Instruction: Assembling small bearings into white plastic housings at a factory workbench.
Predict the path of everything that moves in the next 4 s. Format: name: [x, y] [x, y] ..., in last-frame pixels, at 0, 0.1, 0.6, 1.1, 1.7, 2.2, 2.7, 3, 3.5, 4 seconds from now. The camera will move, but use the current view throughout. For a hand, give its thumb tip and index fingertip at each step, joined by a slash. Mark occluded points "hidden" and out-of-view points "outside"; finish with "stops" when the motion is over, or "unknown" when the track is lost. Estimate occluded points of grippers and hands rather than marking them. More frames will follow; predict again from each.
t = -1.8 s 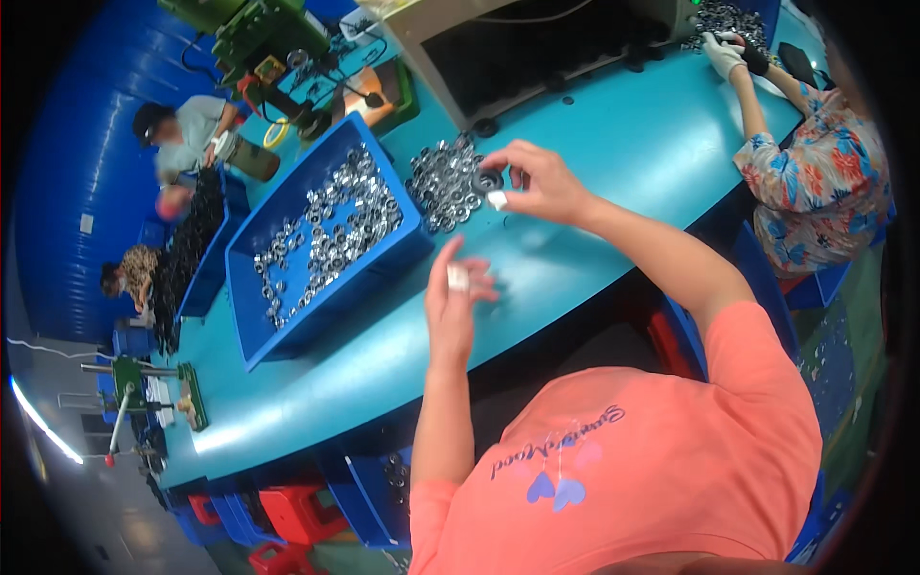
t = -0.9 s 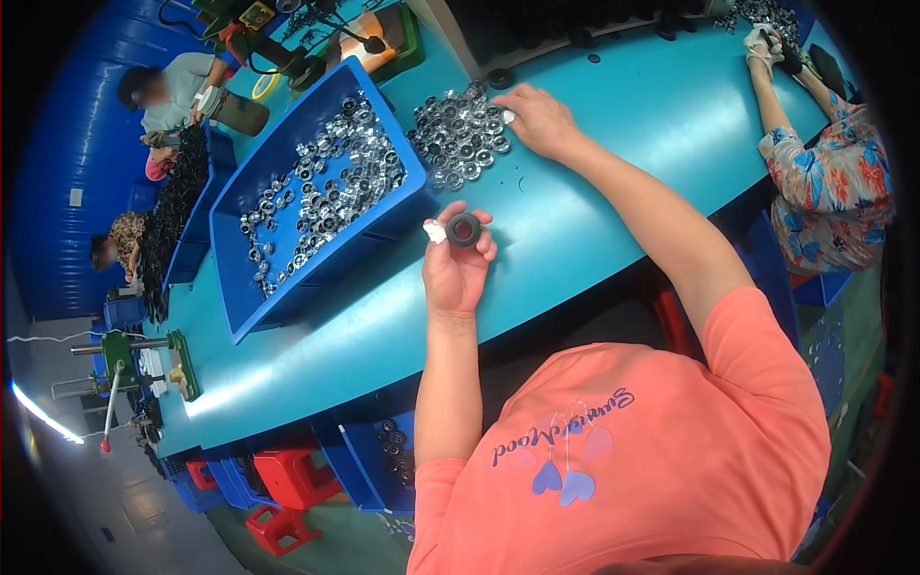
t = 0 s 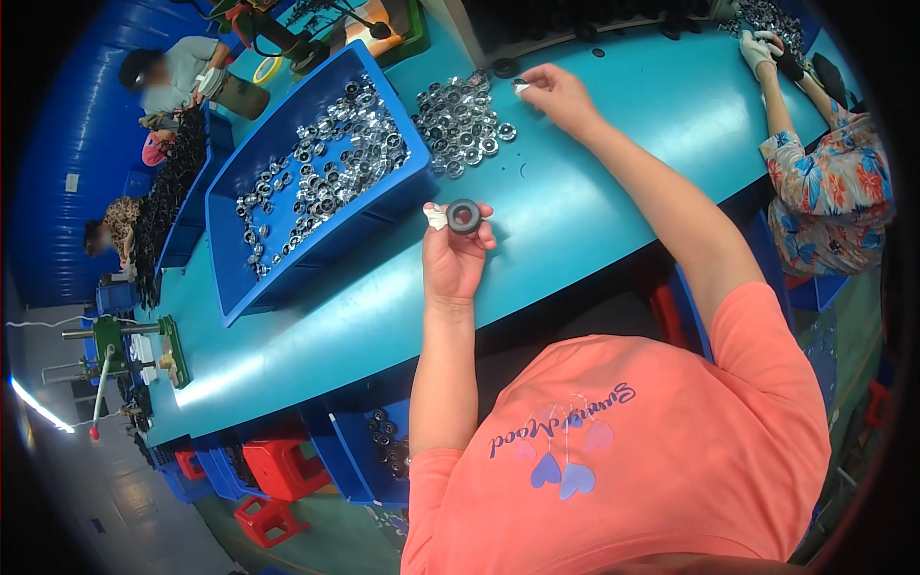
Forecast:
small metal bearing: [519, 83] [508, 88] [476, 175] [484, 187] [472, 202] [470, 207] [459, 208] [464, 212] [462, 208] hidden
left hand: [420, 212]/[461, 212] [420, 214]/[456, 211] [425, 216]/[448, 206] [439, 217]/[451, 204] [444, 214]/[459, 206] [455, 211]/[460, 192] [460, 211]/[457, 192] [466, 208]/[462, 193] [462, 205]/[463, 188] [477, 212]/[450, 183]
right hand: [512, 93]/[512, 82] [509, 93]/[499, 83] [486, 182]/[463, 170] [491, 205]/[472, 177] [485, 220]/[487, 205] [489, 220]/[486, 213] [482, 208]/[465, 186] [486, 220]/[469, 206] [485, 210]/[469, 199] [481, 207]/[466, 194]

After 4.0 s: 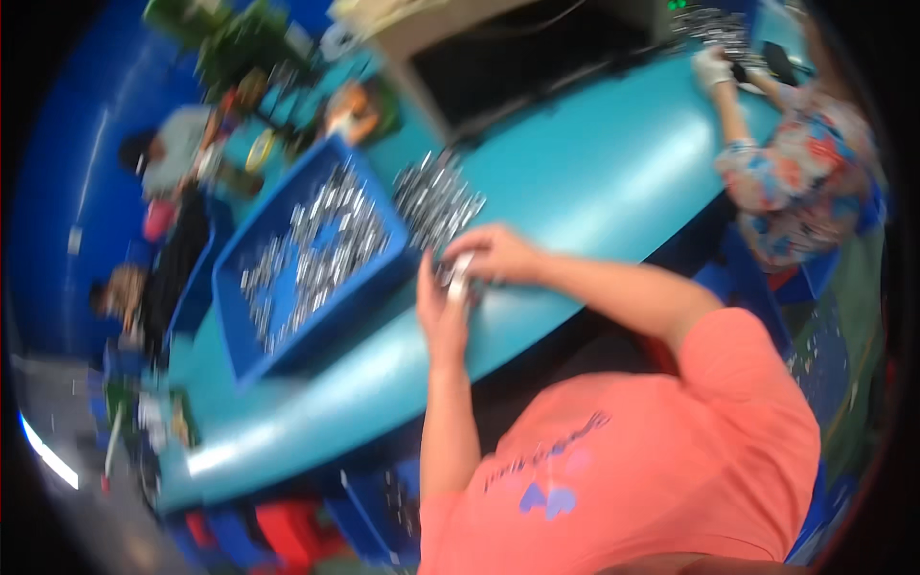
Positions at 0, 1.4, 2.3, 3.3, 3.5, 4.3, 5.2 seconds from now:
black rubber ring: [467, 141] [467, 141] [467, 141] [467, 141] [467, 141] [485, 143] [462, 285]
left hand: [458, 273]/[434, 249] [471, 277]/[445, 258] [476, 275]/[446, 260] [476, 279]/[450, 269] [474, 280]/[450, 273] [379, 462]/[356, 460] [442, 278]/[469, 267]
right hand: [462, 268]/[448, 258] [470, 270]/[449, 251] [464, 259]/[456, 260] [464, 268]/[457, 266] [468, 231]/[462, 225] [482, 157]/[473, 130] [403, 198]/[394, 184]

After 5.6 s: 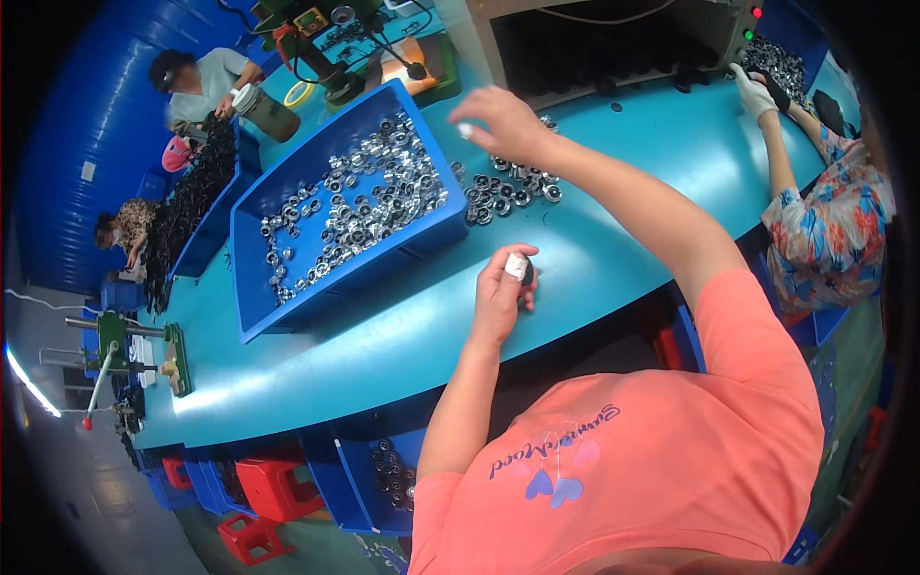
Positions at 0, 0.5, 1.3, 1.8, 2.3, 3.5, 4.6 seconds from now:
black rubber ring: [523, 269] [525, 271] [532, 275] [529, 275] [528, 273] [482, 258] [497, 267]
handful of metal bearings: hidden [365, 230] [476, 125] [481, 170] hidden hidden hidden
small metal bearing: hidden hidden hidden hidden [509, 134] [505, 232] [507, 254]
left hand: [515, 258]/[533, 255] [524, 263]/[539, 258] [527, 264]/[539, 259] [518, 264]/[529, 258] [516, 262]/[530, 257] [447, 251]/[486, 233] [523, 264]/[492, 244]
right hand: [462, 146]/[451, 131] [387, 255]/[356, 233] [479, 147]/[469, 130] [492, 178]/[482, 169] [520, 140]/[517, 130] [512, 238]/[494, 226] [513, 250]/[501, 249]

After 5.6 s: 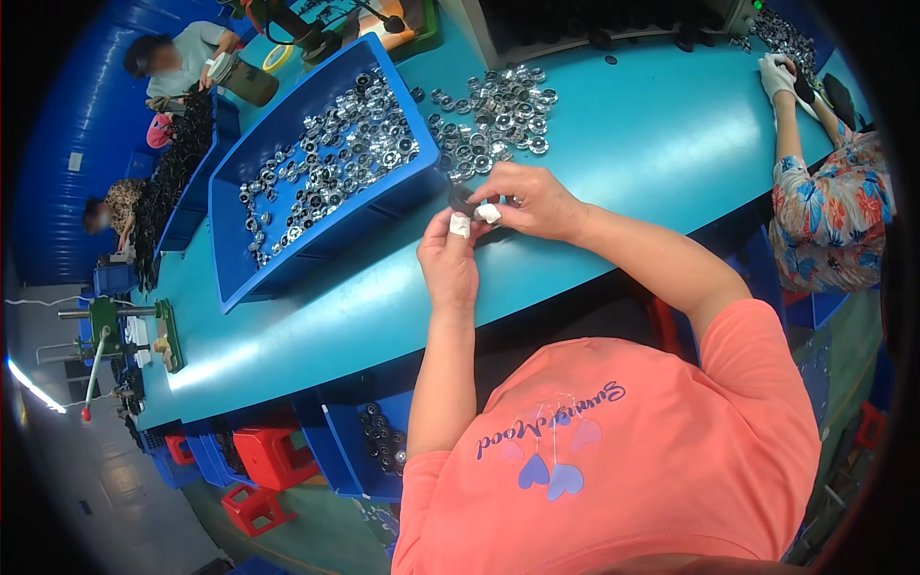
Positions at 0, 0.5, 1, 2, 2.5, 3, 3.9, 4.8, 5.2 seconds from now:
black rubber ring: [463, 201] [472, 206] [472, 209] [458, 209] [468, 209] [470, 210] [470, 212] [479, 206] [488, 214]
small metal bearing: [479, 207] [482, 210] [486, 214] [495, 183] [482, 206] [469, 215] [470, 212] [481, 206] [477, 206]
left hand: [460, 215]/[466, 204] [467, 217]/[472, 210] [476, 220]/[476, 218] [444, 222]/[452, 209] [465, 218]/[467, 207] [469, 216]/[459, 199] [468, 214]/[463, 193] [494, 218]/[465, 184] [491, 224]/[479, 190]
right hand: [488, 216]/[476, 203] [484, 229]/[489, 218] [485, 219]/[484, 215] [494, 201]/[472, 180] [492, 220]/[480, 198] [487, 224]/[470, 196] [489, 222]/[468, 200] [489, 210]/[477, 198] [493, 208]/[483, 198]

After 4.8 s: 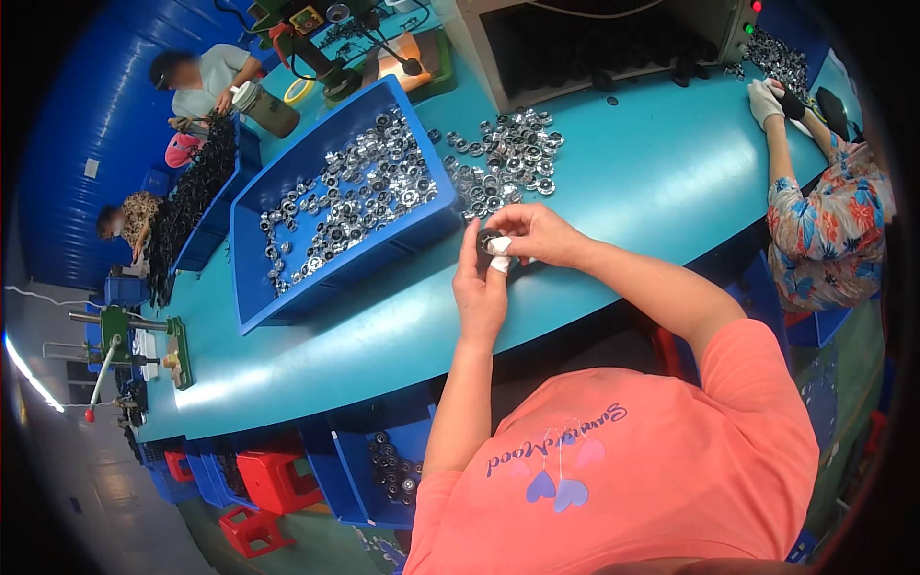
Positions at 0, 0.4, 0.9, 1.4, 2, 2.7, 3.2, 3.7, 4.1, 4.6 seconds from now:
left hand: [503, 255]/[477, 222] [501, 260]/[490, 228] [502, 253]/[477, 227] [508, 255]/[479, 235] [482, 254]/[475, 232] [507, 259]/[481, 233] [511, 261]/[484, 251] [458, 267]/[492, 249] [467, 263]/[491, 248] [359, 437]/[348, 425]
right hand: [499, 247]/[488, 236] [503, 246]/[494, 236] [505, 239]/[482, 232] [505, 244]/[486, 237] [503, 246]/[485, 233] [501, 239]/[485, 234] [501, 242]/[492, 241] [504, 236]/[485, 227] [502, 266]/[483, 249] [597, 99]/[605, 82]

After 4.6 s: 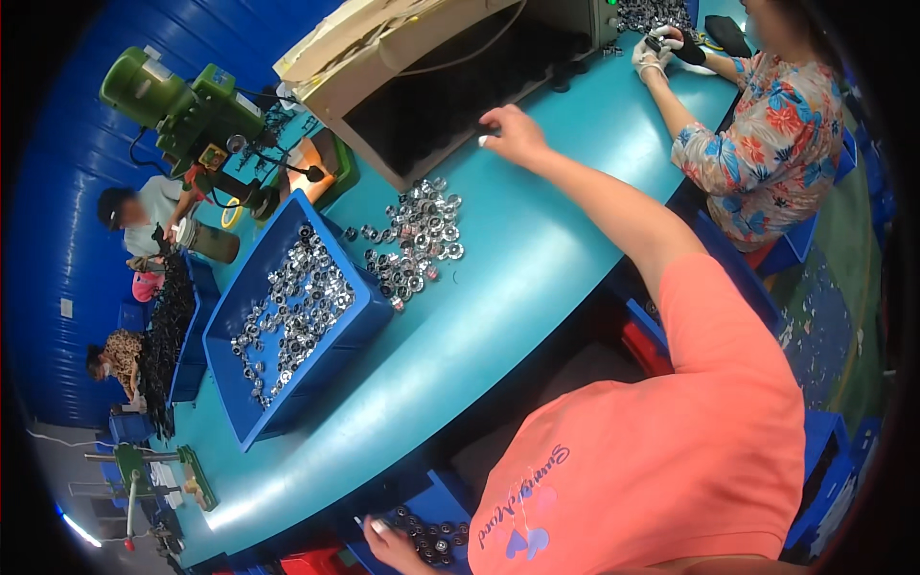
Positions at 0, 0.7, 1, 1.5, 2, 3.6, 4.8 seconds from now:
black rubber ring: [489, 132] [438, 265] [418, 326] [418, 335] [414, 335] [421, 330] [421, 333]
small metal bearing: hidden hidden hidden [445, 215] [448, 204] [437, 319] [427, 328]
left hand: [371, 515]/[359, 507] [433, 314]/[434, 284] [403, 333]/[416, 302] [407, 341]/[416, 309] [424, 335]/[403, 318] [437, 340]/[410, 311] [426, 346]/[417, 310]
right hand: [481, 145]/[484, 125] [453, 282]/[434, 252] [441, 261]/[426, 243] [454, 221]/[442, 206] [450, 219]/[441, 199] [446, 329]/[427, 314] [444, 336]/[424, 323]

